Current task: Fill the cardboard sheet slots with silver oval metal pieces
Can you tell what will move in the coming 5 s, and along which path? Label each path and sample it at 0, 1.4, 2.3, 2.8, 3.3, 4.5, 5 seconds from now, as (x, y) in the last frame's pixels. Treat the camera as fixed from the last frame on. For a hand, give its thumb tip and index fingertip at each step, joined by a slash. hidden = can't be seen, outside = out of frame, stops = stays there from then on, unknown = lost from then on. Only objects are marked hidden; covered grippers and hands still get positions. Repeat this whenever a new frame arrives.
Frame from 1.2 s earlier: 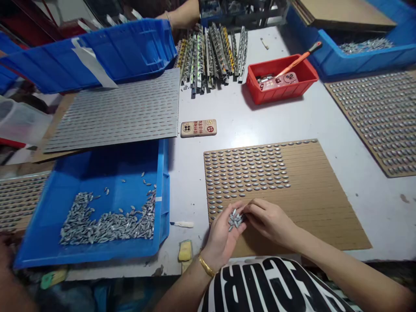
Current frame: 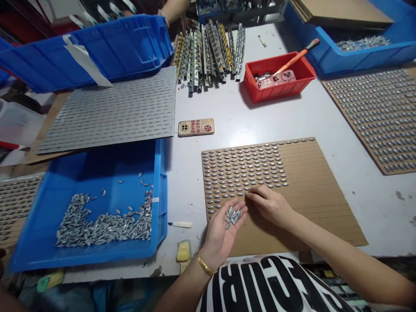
handful of silver oval metal pieces: (232, 217) (238, 217) (245, 217) (245, 218) (246, 217) (249, 217) (248, 221)
left hand: (230, 204)/(238, 200) (238, 206)/(244, 204) (241, 202)/(251, 201) (243, 203)/(251, 203) (243, 200)/(253, 198) (245, 201)/(256, 200) (244, 203)/(256, 204)
right hand: (255, 199)/(247, 197) (262, 200)/(253, 197) (266, 205)/(260, 204) (271, 198)/(260, 195) (263, 213)/(249, 208) (274, 210)/(267, 209) (279, 195)/(268, 192)

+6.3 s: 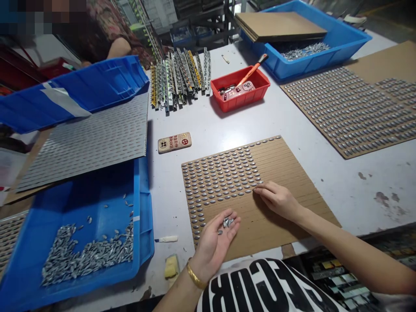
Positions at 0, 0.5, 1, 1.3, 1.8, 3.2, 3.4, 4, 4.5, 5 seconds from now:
handful of silver oval metal pieces: (227, 224) (231, 217) (236, 218) (237, 219) (236, 220) (192, 240) (192, 239) (194, 235) (202, 232) (201, 232)
left hand: (226, 213)/(230, 210) (225, 208)/(235, 206) (230, 206)/(243, 203) (231, 207)/(242, 207) (230, 208)/(240, 208) (182, 234)/(193, 226) (182, 232)/(192, 225) (184, 226)/(195, 219) (192, 224)/(203, 216) (193, 227)/(201, 220)
right hand: (262, 193)/(253, 193) (262, 196)/(252, 194) (242, 213)/(235, 213) (259, 203)/(253, 202) (270, 192)/(260, 190) (213, 215)/(209, 215) (214, 214)/(206, 215) (208, 228)/(197, 224) (217, 230)/(207, 229) (217, 212)/(214, 213)

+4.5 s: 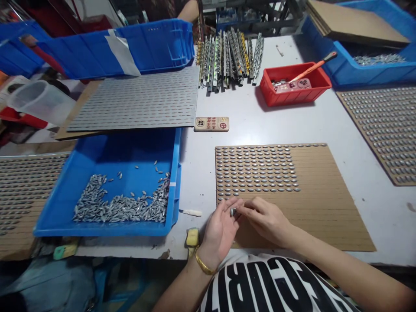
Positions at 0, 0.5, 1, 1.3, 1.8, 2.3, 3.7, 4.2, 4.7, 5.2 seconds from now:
handful of silver oval metal pieces: (233, 211) (232, 211) (233, 211) (233, 210) (240, 214) (243, 217) (247, 211) (247, 216) (247, 214) hidden
left hand: (225, 201)/(236, 197) (226, 204)/(233, 200) (227, 205)/(233, 200) (227, 204)/(234, 199) (233, 202)/(245, 200) (236, 204)/(249, 203) (235, 195)/(253, 195) (243, 204)/(253, 203) (243, 203)/(252, 203) (241, 193)/(259, 193)
right hand: (250, 214)/(238, 210) (247, 198)/(242, 199) (248, 197)/(244, 199) (248, 196)/(245, 200) (250, 215)/(241, 214) (261, 217)/(253, 220) (255, 213)/(248, 211) (268, 200)/(260, 198) (266, 199)/(257, 196) (259, 213)/(249, 209)

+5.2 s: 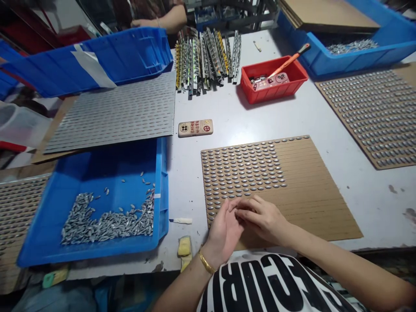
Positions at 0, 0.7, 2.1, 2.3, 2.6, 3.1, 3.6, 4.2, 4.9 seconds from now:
handful of silver oval metal pieces: hidden hidden hidden hidden (155, 212) (117, 217) (106, 223) (126, 217) (239, 221)
left hand: (226, 198)/(244, 196) (140, 197)/(136, 188) (162, 223)/(153, 213) (161, 223)/(154, 214) (159, 221)/(154, 214) (114, 205)/(119, 208) (98, 213)/(100, 211) (115, 212)/(113, 211) (235, 207)/(240, 210)
right hand: (246, 216)/(236, 213) (259, 195)/(255, 196) (272, 211)/(264, 206) (271, 214)/(269, 207) (274, 215)/(272, 207) (273, 219)/(270, 210) (261, 225)/(256, 216) (234, 228)/(225, 224) (252, 245)/(246, 243)

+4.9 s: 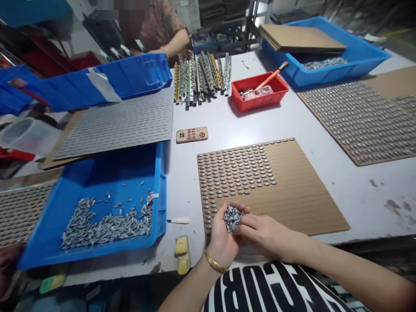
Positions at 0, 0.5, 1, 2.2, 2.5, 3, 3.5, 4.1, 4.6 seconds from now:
handful of silver oval metal pieces: (233, 218) (244, 224) (242, 224) (242, 224) (242, 224) (242, 221) (248, 223) (250, 222) (251, 220)
left hand: (228, 204)/(233, 207) (244, 210)/(249, 212) (243, 210)/(248, 211) (242, 210)/(248, 212) (242, 210)/(248, 213) (242, 208)/(249, 207) (250, 209)/(254, 207) (252, 209)/(258, 207) (252, 207)/(257, 206)
right hand: (245, 238)/(239, 237) (265, 197)/(264, 198) (257, 192)/(254, 193) (255, 194)/(250, 194) (253, 195)/(251, 195) (263, 197)/(257, 194) (259, 213)/(250, 206) (265, 211)/(260, 212) (268, 209)/(261, 209)

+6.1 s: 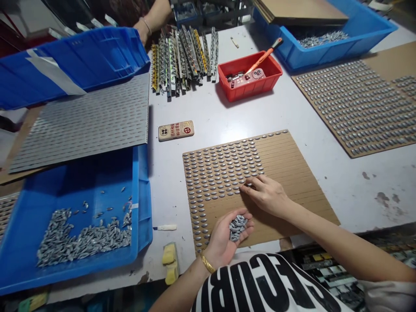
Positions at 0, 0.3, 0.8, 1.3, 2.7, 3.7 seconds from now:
handful of silver oval metal pieces: (238, 227) (238, 227) (238, 225) (245, 231) (257, 225) (258, 226)
left hand: (239, 212)/(245, 210) (239, 211)/(245, 210) (238, 212)/(243, 210) (245, 213)/(253, 216) (256, 211)/(260, 209) (259, 208)/(262, 210)
right hand: (251, 192)/(241, 188) (251, 192)/(241, 188) (251, 209)/(241, 201) (261, 217)/(256, 216) (267, 212)/(256, 211) (270, 186)/(266, 187)

